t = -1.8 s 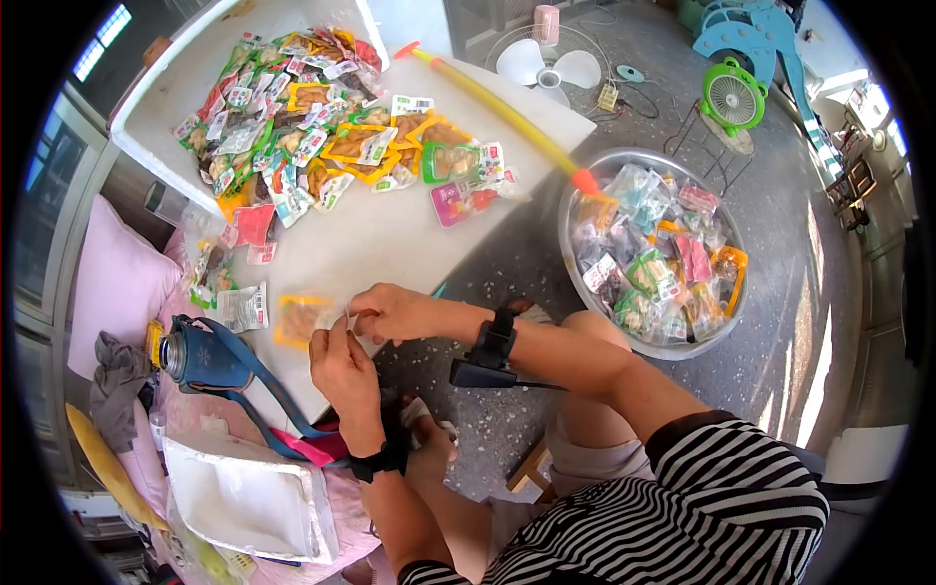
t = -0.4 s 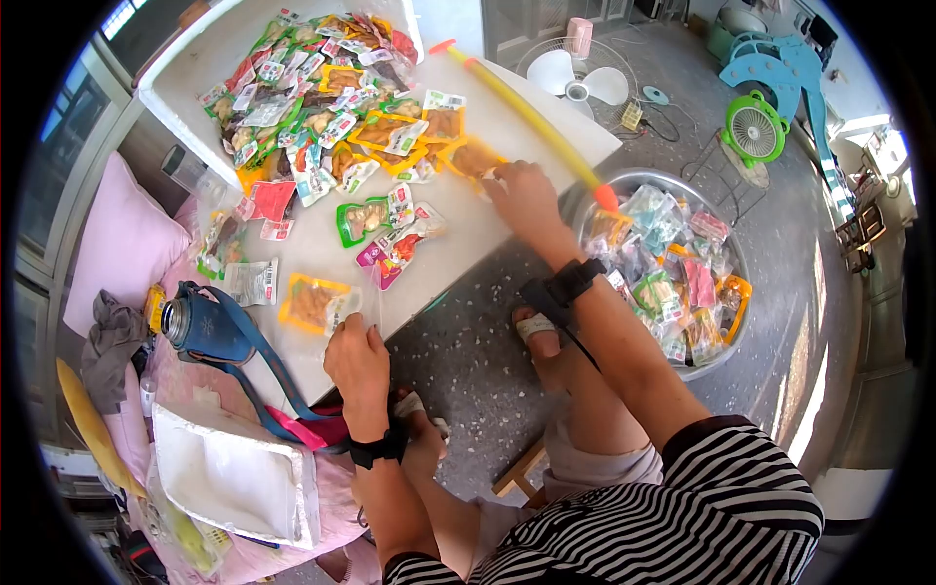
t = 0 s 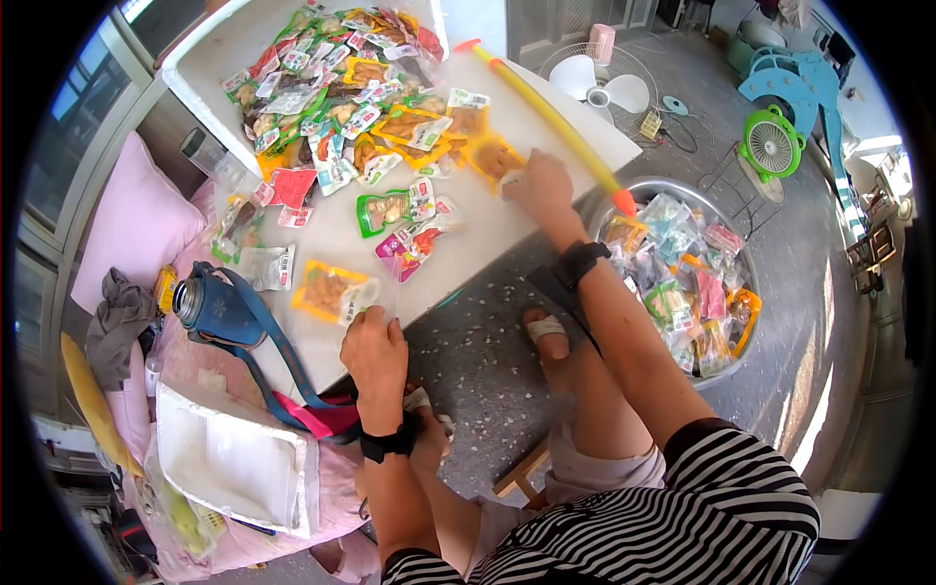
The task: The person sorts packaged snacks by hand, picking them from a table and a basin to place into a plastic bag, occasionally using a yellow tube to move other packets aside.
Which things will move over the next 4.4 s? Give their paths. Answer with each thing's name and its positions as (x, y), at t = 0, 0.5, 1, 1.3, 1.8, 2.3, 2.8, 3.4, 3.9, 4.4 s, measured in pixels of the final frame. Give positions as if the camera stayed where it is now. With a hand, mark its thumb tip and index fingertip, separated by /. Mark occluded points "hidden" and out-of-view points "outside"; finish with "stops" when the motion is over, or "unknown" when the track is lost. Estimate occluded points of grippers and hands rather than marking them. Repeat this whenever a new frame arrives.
clear plastic bag: (345, 294) (335, 296) (324, 304) (323, 306) (318, 309) (323, 308) stops
orange snack packet: (335, 292) (327, 296) (316, 300) (315, 302) (308, 288) (321, 287) stops
orange snack packet: (497, 162) (461, 237) (399, 307) (380, 321) (312, 321) stops
orange snack packet: hidden hidden hidden hidden (454, 152) (454, 152) (454, 152) (514, 185) (500, 183) (499, 185)
left hand: (392, 324)/(380, 316) (374, 319)/(371, 324) (371, 318)/(368, 307) (365, 327)/(362, 322) (364, 331)/(361, 328) (356, 327)/(355, 326) (363, 325)/(362, 322) stops
right hand: (514, 185)/(531, 169) (485, 226)/(475, 222) (398, 294)/(387, 286) (379, 305)/(379, 301) (362, 308)/(352, 306) (379, 288)/(391, 290) (437, 194)/(455, 164) (473, 223)/(497, 199) (524, 204)/(544, 187) (518, 206)/(535, 191)

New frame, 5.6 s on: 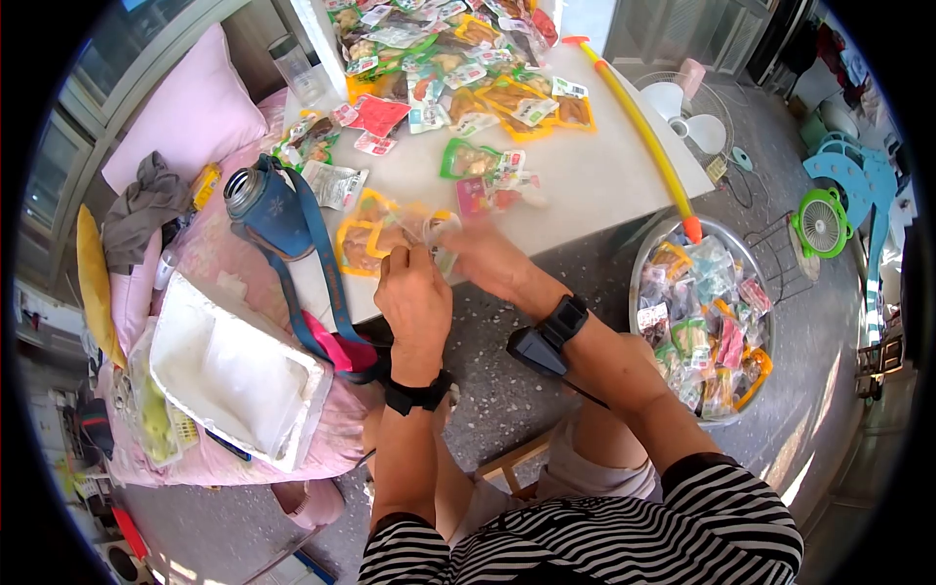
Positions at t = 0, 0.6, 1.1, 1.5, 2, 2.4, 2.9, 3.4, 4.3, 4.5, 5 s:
clear plastic bag: (389, 235) (380, 236) (381, 235) (394, 236) (409, 225) (574, 193) (731, 280) (715, 292) (687, 312) stops
orange snack packet: (412, 234) (374, 230) (376, 231) (397, 227) (420, 223) (621, 251) (742, 279) hidden hidden hidden hidden
left hand: (426, 264)/(422, 256) (423, 271)/(422, 264) (434, 276)/(422, 277) (439, 283)/(429, 271) (460, 266)/(452, 249) (459, 255)/(450, 242) (487, 257)/(478, 246) (479, 257)/(476, 246) (297, 277)/(273, 268) (246, 340)/(229, 342) (237, 368)/(235, 361)
right hand: (445, 234)/(430, 227) (424, 231)/(418, 237) (451, 205)/(460, 204) (446, 206)/(453, 201) (444, 228)/(446, 243) (656, 193)/(637, 210) (729, 318)/(723, 306) (711, 296)/(694, 291) (476, 239)/(471, 239) (479, 239)/(474, 239) (484, 235)/(478, 237)

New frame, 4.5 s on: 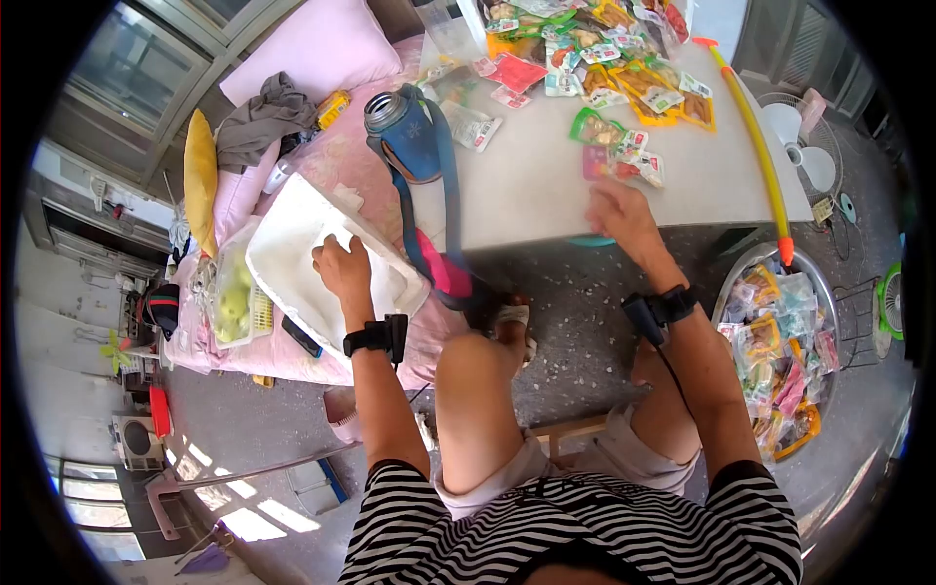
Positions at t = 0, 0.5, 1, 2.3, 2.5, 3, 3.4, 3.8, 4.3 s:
clear plastic bag: (336, 272) (349, 262) (547, 198) (556, 184) (563, 183) (549, 174) (546, 153) (547, 151) (549, 161)
orange snack packet: (648, 89) (648, 89) (648, 89) (648, 89) (648, 89) (648, 89) (648, 89) (650, 93) (667, 167)
left hand: (355, 242)/(337, 241) (341, 262)/(342, 256) (557, 206)/(572, 188) (540, 182)/(536, 169) (568, 206)/(565, 178) (546, 190)/(547, 187) (545, 181)/(545, 180) (552, 183)/(550, 181) (552, 189)/(551, 189)
right hand: (596, 198)/(591, 198) (601, 195)/(595, 197) (608, 182)/(607, 202) (591, 198)/(593, 203) (586, 203)/(588, 208) (605, 171)/(610, 177) (675, 117)/(672, 119) (666, 105)/(661, 105) (710, 184)/(710, 179)

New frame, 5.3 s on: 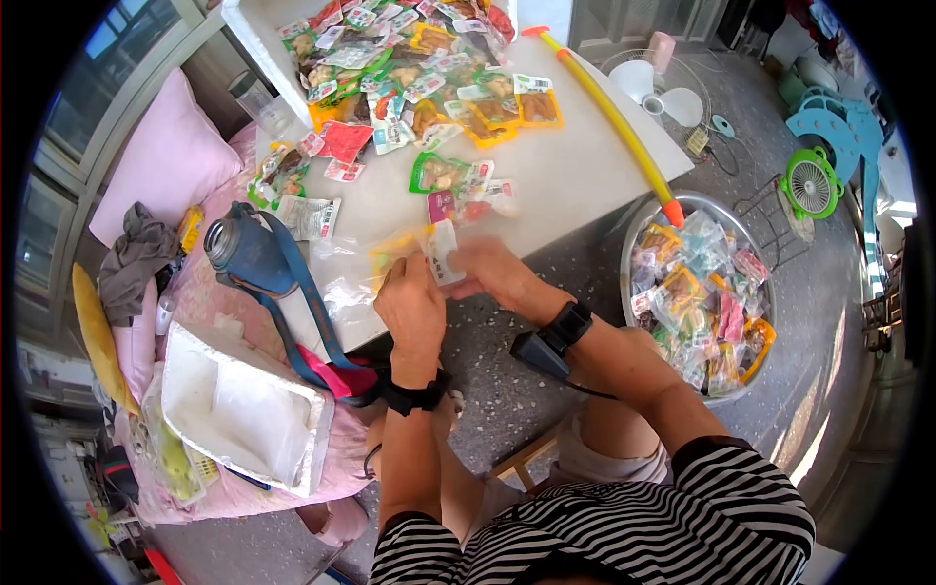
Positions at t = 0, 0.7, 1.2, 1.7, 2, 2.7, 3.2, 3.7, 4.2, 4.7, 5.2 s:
clear plastic bag: (366, 268) (398, 257) (388, 256) (393, 255) (393, 249) (411, 232) (407, 233) (407, 234) (410, 234) (407, 236) (398, 238)
orange snack packet: (417, 254) (417, 251) (395, 253) (395, 252) (391, 248) (402, 229) (401, 231) (401, 233) (403, 232) (399, 233) (391, 237)
orange snack packet: (481, 123) (481, 123) (481, 123) (481, 123) (481, 123) (481, 123) (482, 124) (526, 155) (561, 169) (581, 173) (491, 278)
right hand: (454, 249)/(441, 255) (452, 258)/(450, 259) (431, 265)/(426, 265) (434, 261)/(423, 265) (432, 263)/(427, 271) (480, 190)/(486, 198) (484, 161)/(496, 130) (552, 174)/(556, 162) (548, 190)/(557, 180) (587, 173)/(594, 175) (502, 250)/(496, 249)

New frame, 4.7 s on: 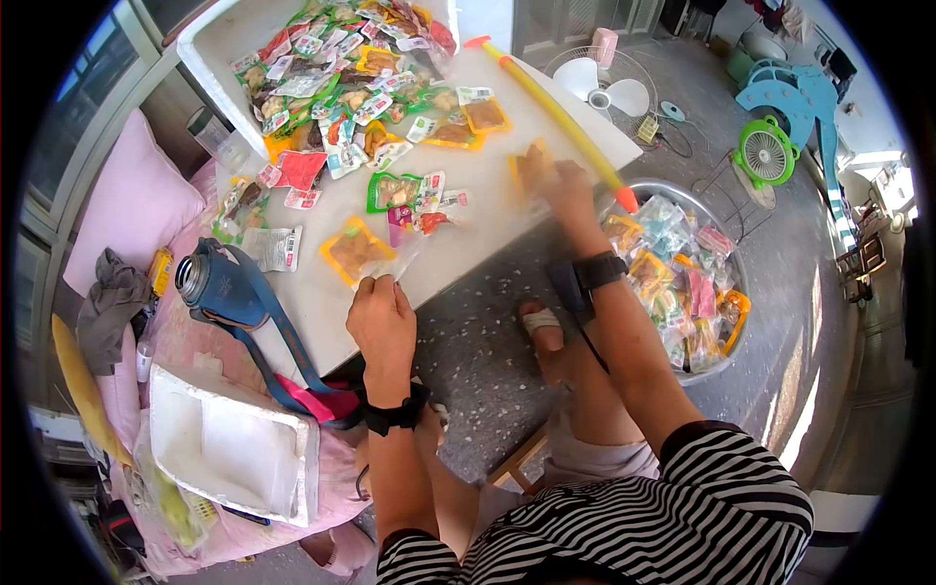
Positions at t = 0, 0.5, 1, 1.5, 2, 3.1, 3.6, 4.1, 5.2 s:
clear plastic bag: (367, 253) (361, 255) (351, 264) stops
orange snack packet: (360, 252) (352, 255) (338, 247) (342, 242) (343, 240) (348, 240) (343, 242) (339, 242) hidden
orange snack packet: (531, 173) (451, 284) (359, 277) (336, 274) (335, 274) (341, 274) (338, 274) (333, 272) (322, 284)
orange snack packet: (446, 135) (446, 135) (446, 135) (446, 135) (440, 133) (523, 169) (484, 186) (433, 275) (339, 252)
right hand: (536, 172)/(544, 173) (459, 255)/(454, 255) (411, 277)/(399, 276) (400, 274)/(396, 285) (458, 176)/(460, 161) (540, 190)/(556, 181) (514, 181)/(512, 177) (448, 255)/(429, 238) (402, 249)/(391, 254)

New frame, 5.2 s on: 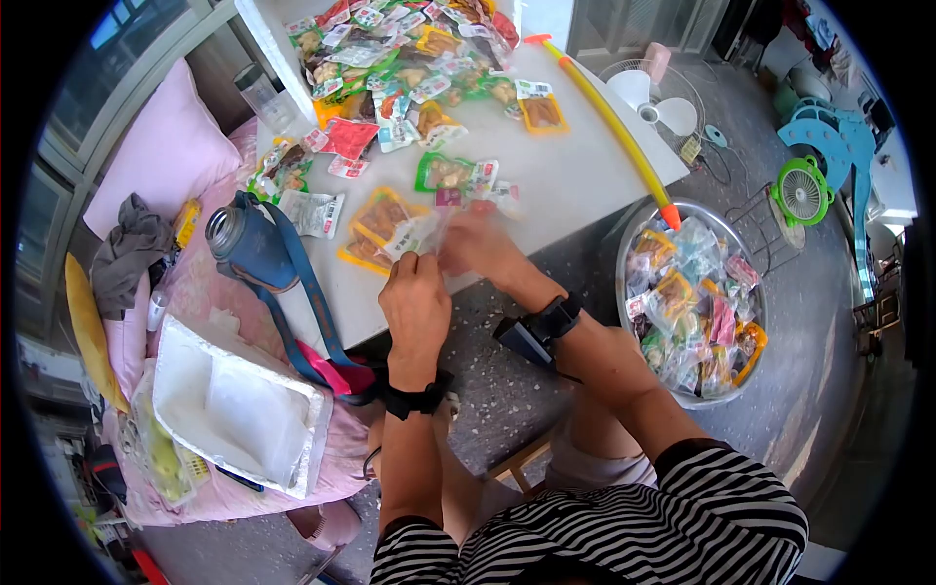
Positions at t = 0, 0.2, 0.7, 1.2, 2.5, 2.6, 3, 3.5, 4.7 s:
clear plastic bag: (390, 234) (394, 235) (408, 230) (406, 219) hidden hidden (708, 296) stops
orange snack packet: (366, 254) (367, 253) (389, 244) hidden hidden hidden hidden hidden hidden
orange snack packet: (390, 224) (399, 225) (434, 217) hidden hidden hidden hidden hidden hidden
clear plastic bag: hidden hidden hidden hidden hidden hidden hidden (239, 401) (431, 253)
left hand: (432, 273)/(431, 272) (446, 272)/(437, 266) (436, 273)/(434, 258) (445, 264)/(430, 248) (440, 260)/(432, 248) (427, 260)/(420, 248) (375, 264)/(367, 256) (251, 397)/(242, 406) (444, 258)/(432, 248)
right hand: (451, 231)/(439, 234) (486, 198)/(492, 220) (460, 195)/(464, 226) (447, 237)/(443, 244) (689, 213)/(653, 198) (564, 212)/(527, 201) (446, 250)/(441, 251) (458, 249)/(453, 253) (442, 232)/(443, 254)

